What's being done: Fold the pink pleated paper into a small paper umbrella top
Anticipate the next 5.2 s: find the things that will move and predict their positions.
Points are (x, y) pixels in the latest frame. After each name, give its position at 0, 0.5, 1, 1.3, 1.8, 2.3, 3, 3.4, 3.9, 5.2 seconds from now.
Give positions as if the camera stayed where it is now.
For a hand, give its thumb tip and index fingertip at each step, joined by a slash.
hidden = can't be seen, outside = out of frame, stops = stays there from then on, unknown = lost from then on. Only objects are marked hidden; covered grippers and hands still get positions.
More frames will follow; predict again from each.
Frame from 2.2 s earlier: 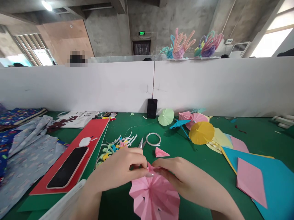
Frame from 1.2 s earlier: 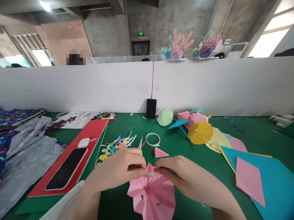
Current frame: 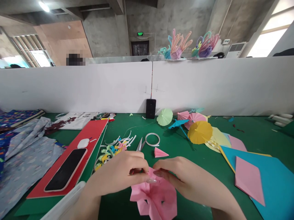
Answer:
pink pleated paper rosette: (154, 195) (154, 197) (153, 194) (154, 191) (155, 195) (154, 194) (155, 181) (154, 167) (153, 182) (150, 190)
left hand: (150, 176)/(145, 181) (150, 174)/(142, 175) (144, 170)/(138, 177) (146, 172)/(139, 179) (148, 176)/(142, 175) (146, 173)/(140, 180) (151, 164)/(145, 171) (135, 158)/(137, 153) (146, 158)/(151, 161) (147, 163)/(139, 172)
right hand: (162, 170)/(154, 182) (160, 172)/(153, 185) (160, 171)/(151, 171) (163, 169)/(158, 181) (161, 175)/(154, 185) (161, 173)/(151, 170) (160, 161)/(160, 175) (167, 151)/(166, 164) (162, 156)/(158, 167) (159, 162)/(152, 164)

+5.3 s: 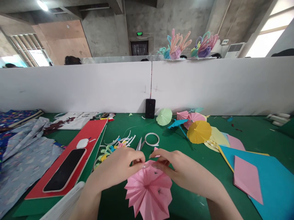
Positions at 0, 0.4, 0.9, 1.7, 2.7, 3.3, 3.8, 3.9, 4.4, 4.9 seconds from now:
pink pleated paper rosette: (148, 189) (153, 192) (153, 195) (154, 191) (153, 184) (153, 190) (151, 185) (150, 185) (145, 181) (145, 161)
left hand: (147, 162)/(138, 171) (145, 167)/(141, 174) (145, 167)/(139, 171) (146, 169)/(138, 172) (143, 165)/(138, 172) (144, 171)/(141, 177) (141, 167)/(139, 166) (141, 166)/(139, 165) (143, 161)/(146, 160) (136, 148)/(139, 145)
right hand: (158, 162)/(152, 166) (158, 164)/(154, 176) (159, 167)/(150, 174) (162, 168)/(147, 165) (157, 169)/(148, 161) (166, 171)/(159, 181) (166, 177)/(148, 163) (165, 176)/(147, 160) (156, 166)/(144, 159) (162, 157)/(152, 144)

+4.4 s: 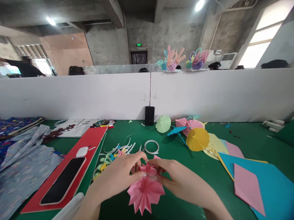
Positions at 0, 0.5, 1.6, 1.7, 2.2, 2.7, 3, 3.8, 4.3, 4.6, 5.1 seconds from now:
pink pleated paper rosette: (146, 190) (145, 169) outside outside (168, 208) (166, 210) (166, 211) (166, 219) (166, 219) outside (165, 214)
left hand: (143, 170)/(146, 168) (136, 156)/(140, 153) outside/(161, 211) outside/(161, 206) (163, 213)/(158, 196) (158, 216)/(153, 198) (159, 218)/(155, 200) (157, 214)/(153, 198) (156, 213)/(152, 199) unknown
right hand: (156, 175)/(144, 168) (162, 166)/(152, 152) outside outside/(175, 211) (181, 216)/(178, 200) (182, 219)/(179, 202) outside/(179, 204) outside/(177, 219) outside outside outside/(176, 210)

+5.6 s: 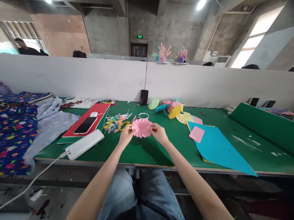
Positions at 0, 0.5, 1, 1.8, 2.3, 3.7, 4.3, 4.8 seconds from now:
pink pleated paper rosette: (142, 128) (138, 116) (128, 113) (139, 118) (140, 117) (143, 111) stops
small folded pink paper wedge: (147, 121) (147, 121) (147, 121) (147, 121) (147, 121) (140, 121) (147, 124) (148, 121)
thin white tape roll: (144, 116) (144, 116) (144, 116) (143, 114) (149, 113) (148, 104) (161, 119) (158, 119)
left hand: (135, 127)/(134, 124) (132, 113)/(132, 112) (125, 112)/(124, 112) (135, 114)/(137, 116) (137, 114)/(136, 116) (142, 115)/(142, 116) (146, 122)/(146, 122) (150, 119)/(146, 122)
right hand: (148, 128)/(148, 125) (150, 116)/(150, 114) (146, 117)/(145, 118) (145, 117)/(145, 114) (149, 114)/(149, 112) (144, 103)/(140, 108) (151, 118)/(152, 120) (151, 116)/(148, 120)

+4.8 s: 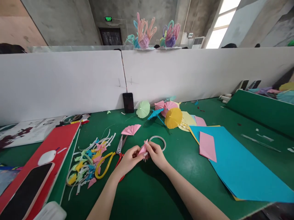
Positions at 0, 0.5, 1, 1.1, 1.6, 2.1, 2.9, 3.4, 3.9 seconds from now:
small folded pink paper wedge: (143, 150) (144, 156) (145, 157) (145, 156) (143, 154) (144, 153) (142, 153) stops
left hand: (145, 152)/(140, 157) (144, 154)/(145, 163) stops
right hand: (145, 144)/(142, 148) (144, 145)/(143, 144) (144, 147)/(143, 147) (144, 147)/(143, 148) (147, 143)/(147, 152) (147, 144)/(148, 153) stops

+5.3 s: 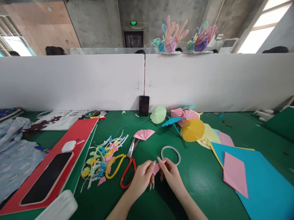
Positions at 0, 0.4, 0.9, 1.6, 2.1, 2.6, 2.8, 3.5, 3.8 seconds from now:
small folded pink paper wedge: (156, 169) (156, 168) (157, 167) (156, 165) (154, 164) (154, 163) (156, 160) (159, 161) (158, 160)
left hand: (156, 163)/(155, 173) (156, 163)/(155, 173) (155, 162)/(154, 171) (155, 160)/(155, 170) (155, 159)/(154, 168) (153, 158)/(152, 169) (154, 156)/(154, 167) (157, 161)/(156, 168) (158, 164)/(159, 168)
right hand: (158, 159)/(160, 167) (159, 158)/(161, 167) (164, 156)/(163, 169) (158, 158)/(159, 155) (156, 160)/(150, 158) (156, 160)/(149, 162) (158, 159)/(151, 162) (158, 158)/(153, 163) (159, 158)/(152, 157)

